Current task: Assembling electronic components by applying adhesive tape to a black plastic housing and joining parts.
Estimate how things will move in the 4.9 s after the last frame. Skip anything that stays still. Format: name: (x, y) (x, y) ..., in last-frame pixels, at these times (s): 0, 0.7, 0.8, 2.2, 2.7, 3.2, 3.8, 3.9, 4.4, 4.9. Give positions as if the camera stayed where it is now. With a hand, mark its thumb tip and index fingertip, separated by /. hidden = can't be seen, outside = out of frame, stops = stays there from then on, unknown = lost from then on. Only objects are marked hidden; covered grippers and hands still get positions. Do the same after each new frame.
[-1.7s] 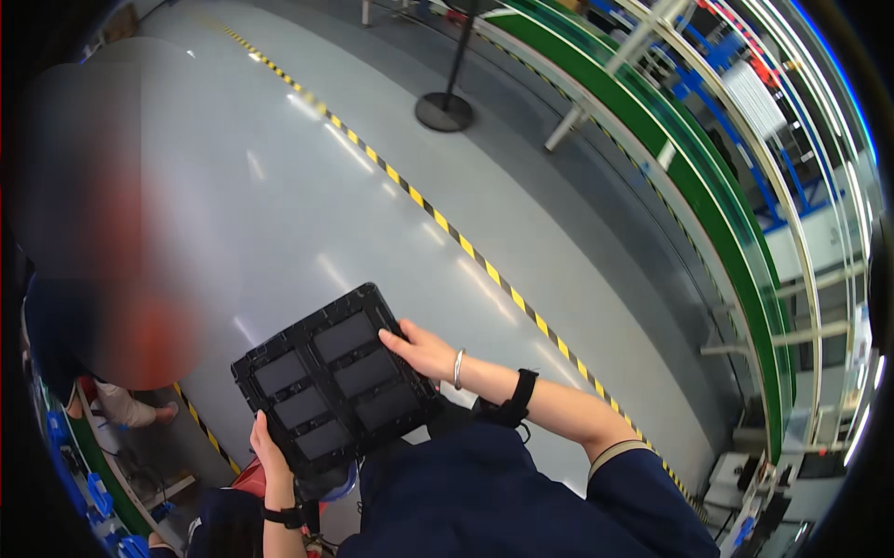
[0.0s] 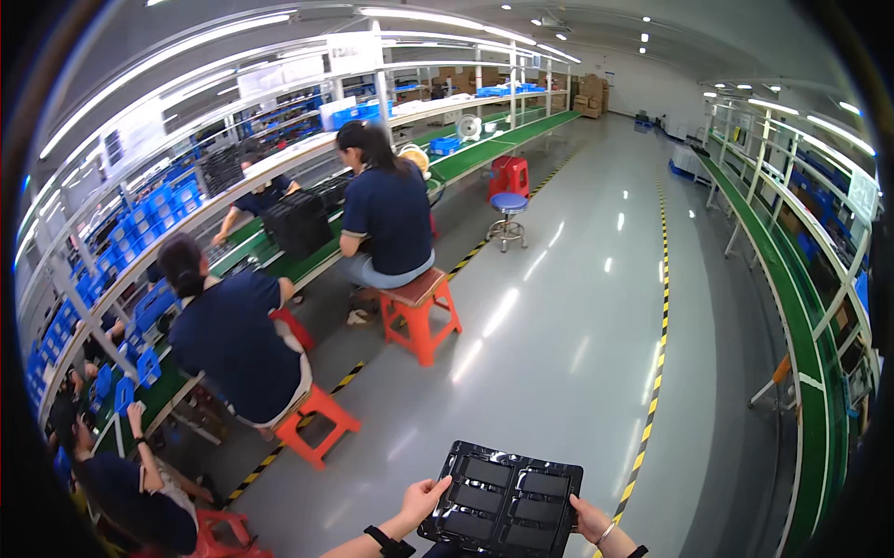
black plastic tray with six parts: (503, 502) (560, 325) (559, 318) (499, 178) (475, 170) (455, 173) (452, 171) (451, 171) (444, 164) (444, 164)
left hand: (448, 477)/(439, 498) (513, 321)/(506, 339) (512, 315)/(507, 333) (476, 186)/(475, 195) (456, 182)/(456, 189) (452, 188)/(460, 197) (449, 183)/(440, 187) (452, 184)/(442, 187) (458, 177)/(452, 177) (487, 143)/(480, 142)
right hand: (572, 496)/(559, 502) (607, 324)/(594, 338) (604, 314)/(591, 327) (523, 175)/(519, 185) (491, 163)/(489, 170) (454, 165)/(453, 171) (467, 167)/(467, 175) (463, 167)/(462, 174) (454, 158)/(451, 160) (473, 163)/(469, 165)

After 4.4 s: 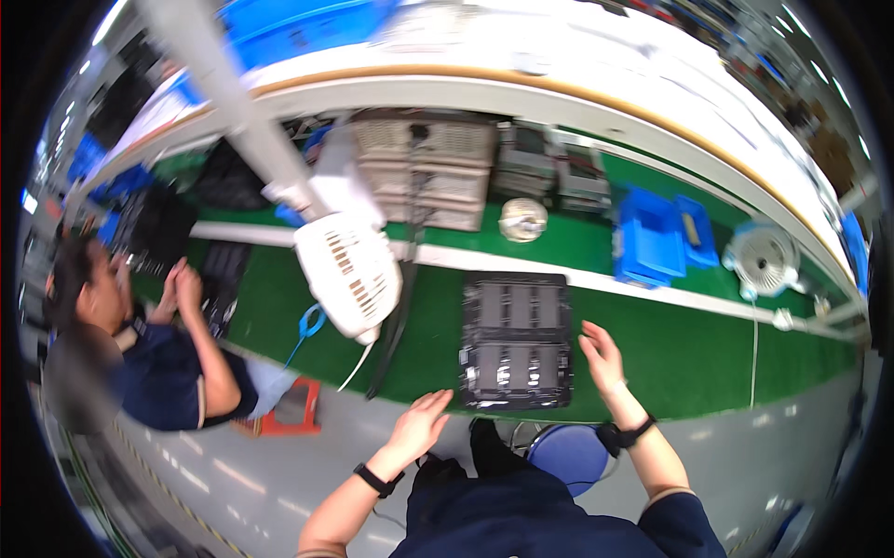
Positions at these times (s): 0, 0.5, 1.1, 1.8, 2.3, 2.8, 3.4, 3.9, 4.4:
left hand: (443, 418)/(449, 396) outside outside outside outside (215, 536)/(221, 534) (147, 462)/(151, 463) (105, 386)/(108, 385) (77, 302)/(80, 290)
right hand: (579, 342)/(581, 327) (378, 508)/(360, 499) outside (232, 528)/(227, 522) (187, 514)/(183, 505) (144, 453)/(142, 446) (175, 414)/(185, 406) (135, 376)/(142, 372) (115, 345)/(121, 336)

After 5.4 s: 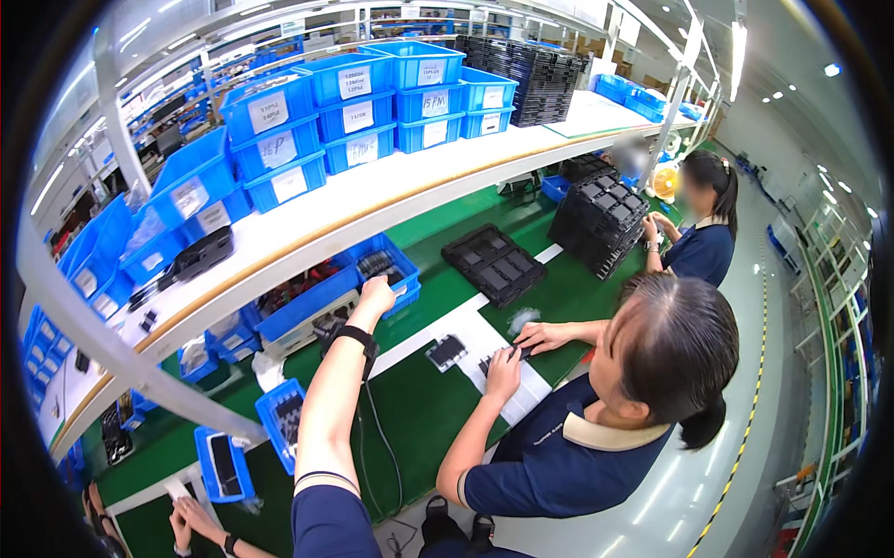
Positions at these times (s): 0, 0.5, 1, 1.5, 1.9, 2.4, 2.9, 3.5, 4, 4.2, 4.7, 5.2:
stack of black adhesive tape sheets: (374, 264) hidden hidden hidden (396, 277) (388, 267) (382, 406) (696, 550) (771, 473) (785, 437) (800, 371) (782, 295)
left hand: (390, 292)/(386, 283) (387, 281)/(385, 274) (400, 292)/(384, 278) (398, 289)/(387, 272) (397, 283)/(395, 274) (383, 263)/(376, 258) (366, 398)/(375, 388) (686, 543)/(682, 538) (760, 482)/(747, 491) (771, 449)/(763, 458) (788, 382)/(784, 392) (779, 302)/(777, 307)
right hand: (595, 539)/(591, 537) (559, 392)/(554, 388) (517, 325)/(511, 313) (508, 333)/(503, 319) (536, 403)/(531, 390) (576, 536)/(574, 527) outside outside/(689, 535) (762, 482)/(761, 473) (781, 443)/(780, 429) (799, 372)/(794, 364) (781, 308)/(777, 307)

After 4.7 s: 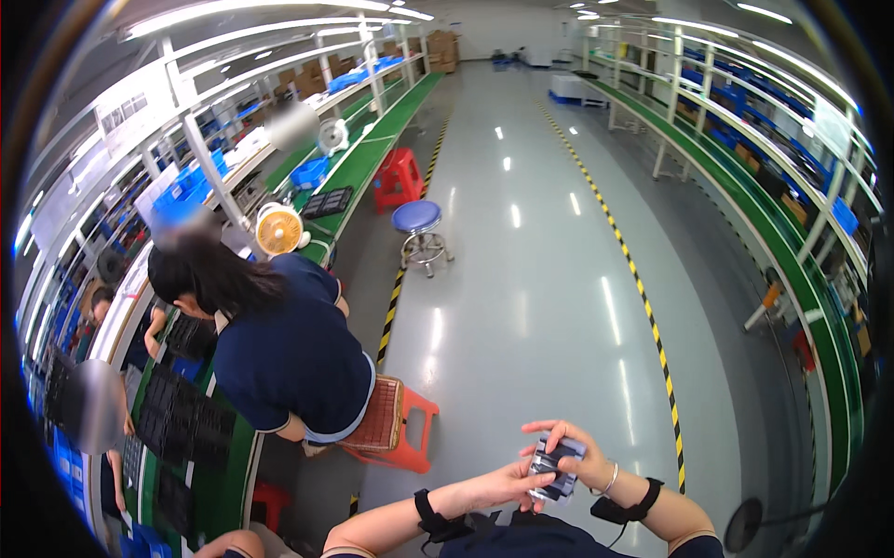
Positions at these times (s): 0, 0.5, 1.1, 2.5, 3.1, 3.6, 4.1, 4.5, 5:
stack of black adhesive tape sheets: (556, 467) (485, 274) (459, 225) (361, 190) (343, 199) (374, 201) (392, 199) (386, 199) (381, 191)
left hand: (547, 475)/(554, 485) (485, 273)/(495, 278) (452, 211)/(450, 206) (354, 189)/(354, 194) (338, 201)/(339, 205) (369, 203)/(369, 208) (386, 201)/(387, 206) (382, 200)/(382, 205) (377, 192)/(376, 197)
right hand: (553, 469)/(542, 438) (498, 279)/(495, 277) (468, 220)/(463, 225) (374, 180)/(372, 186) (395, 171)/(379, 171) (391, 174)/(371, 171) unknown

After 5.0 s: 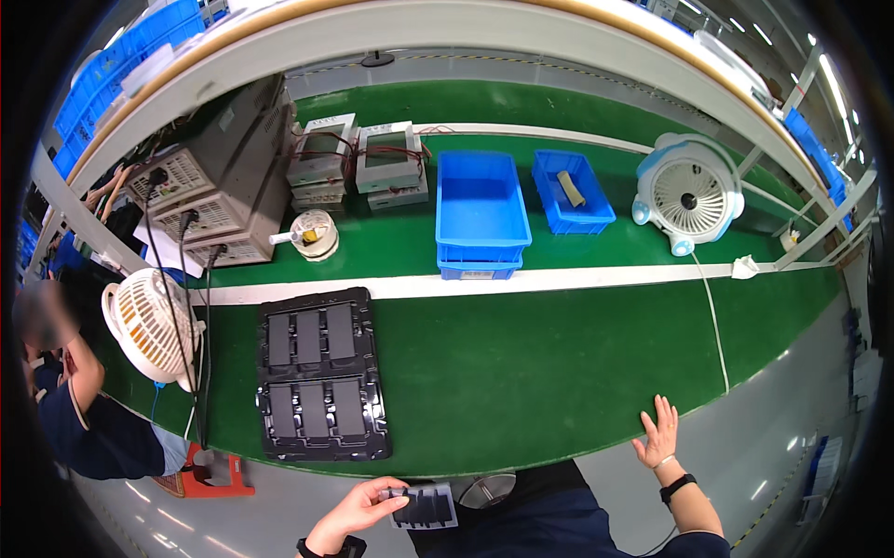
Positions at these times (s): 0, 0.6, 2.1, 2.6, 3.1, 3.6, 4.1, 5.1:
black plastic tray with six parts: (320, 372) (320, 372) (320, 372) (320, 372) (320, 372) (310, 366) (355, 367) (401, 425)
stack of black adhesive tape sheets: (423, 506) (466, 431) (504, 327) (504, 327) (504, 327) (494, 316) (489, 308) (499, 315)
left hand: (401, 502)/(404, 491) (454, 428)/(446, 415) (452, 468)/(436, 433) (388, 434)/(360, 397) (374, 450)/(378, 421) (279, 402)/(239, 389) (307, 406)/(279, 387) (517, 340)/(494, 301)
right hand: (630, 444)/(642, 415) (642, 442)/(651, 411) (534, 508)/(538, 500) (612, 479)/(594, 465) (562, 412)/(543, 393) (513, 334)/(515, 293) (506, 307)/(508, 273) (595, 292)/(584, 284)

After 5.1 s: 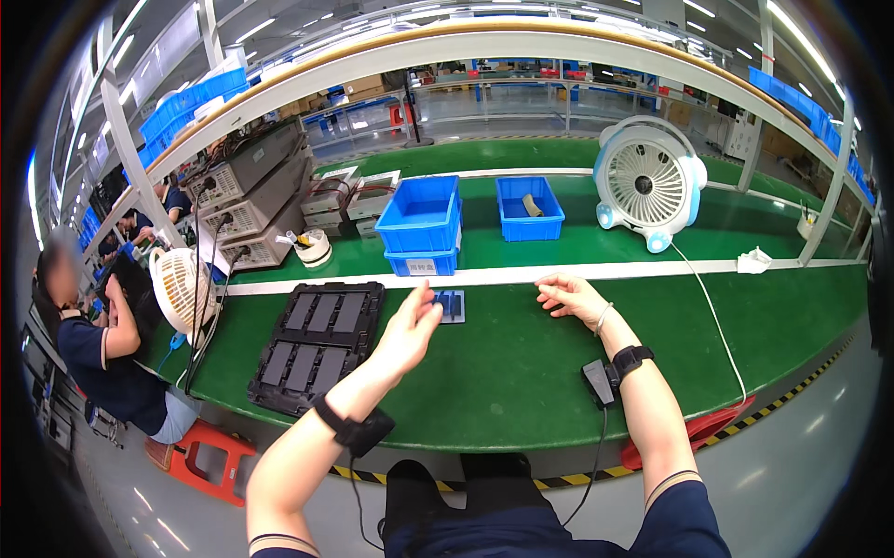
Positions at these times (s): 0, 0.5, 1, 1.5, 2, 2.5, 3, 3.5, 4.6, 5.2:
stack of black adhesive tape sheets: (444, 306) (444, 306) (444, 306) (433, 308) (426, 301) (426, 301) (426, 301) (426, 301) (426, 301) (439, 308)
left hand: (437, 312)/(423, 282) (395, 282)/(398, 283) (361, 287)/(376, 288) (427, 297)/(421, 283) (404, 274)/(405, 268) (434, 216)/(439, 212) (481, 272)/(483, 260) (493, 281)/(491, 265) (431, 289)/(432, 310) (432, 301)/(422, 289)
right hand: (544, 286)/(539, 285) (546, 299)/(548, 291) (549, 303)/(550, 295) (537, 309)/(538, 300) (533, 303)/(532, 297) (406, 393)/(403, 359) (415, 392)/(425, 373) (411, 394)/(415, 370) (517, 305)/(523, 300) (485, 293)/(490, 302)

